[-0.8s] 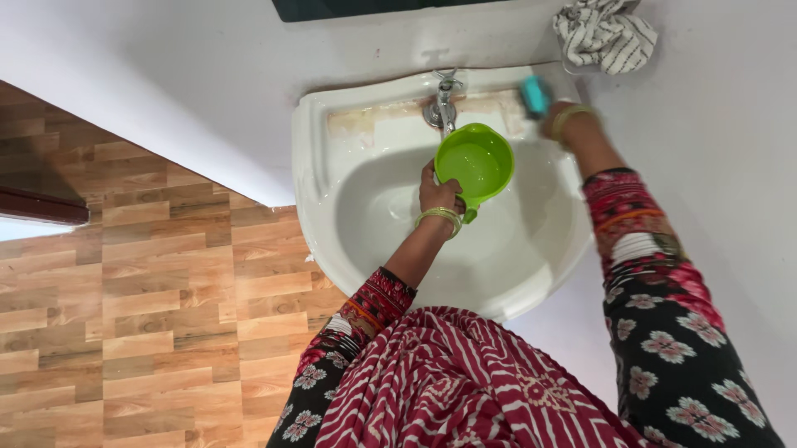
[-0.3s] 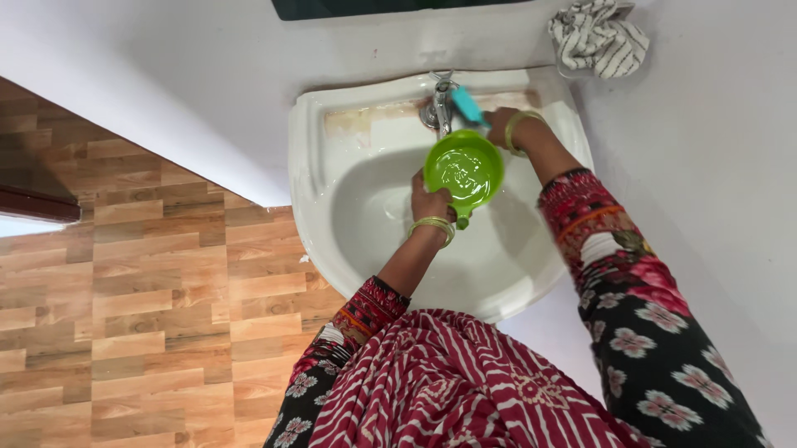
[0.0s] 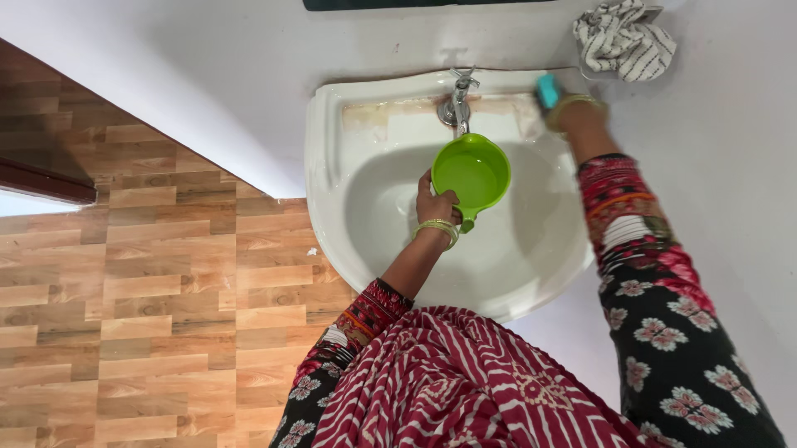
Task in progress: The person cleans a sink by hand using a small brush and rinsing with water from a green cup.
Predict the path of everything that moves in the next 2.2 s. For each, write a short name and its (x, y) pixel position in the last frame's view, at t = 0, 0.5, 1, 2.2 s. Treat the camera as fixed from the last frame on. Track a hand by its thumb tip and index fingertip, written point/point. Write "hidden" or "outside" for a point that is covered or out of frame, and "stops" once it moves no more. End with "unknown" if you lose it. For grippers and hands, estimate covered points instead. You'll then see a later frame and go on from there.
teal scrub brush: (548, 93) (507, 103) (484, 104) (543, 94)
right hand: (542, 121)/(557, 105) (516, 126)/(528, 121) (499, 141)/(502, 119) (539, 131)/(547, 110)

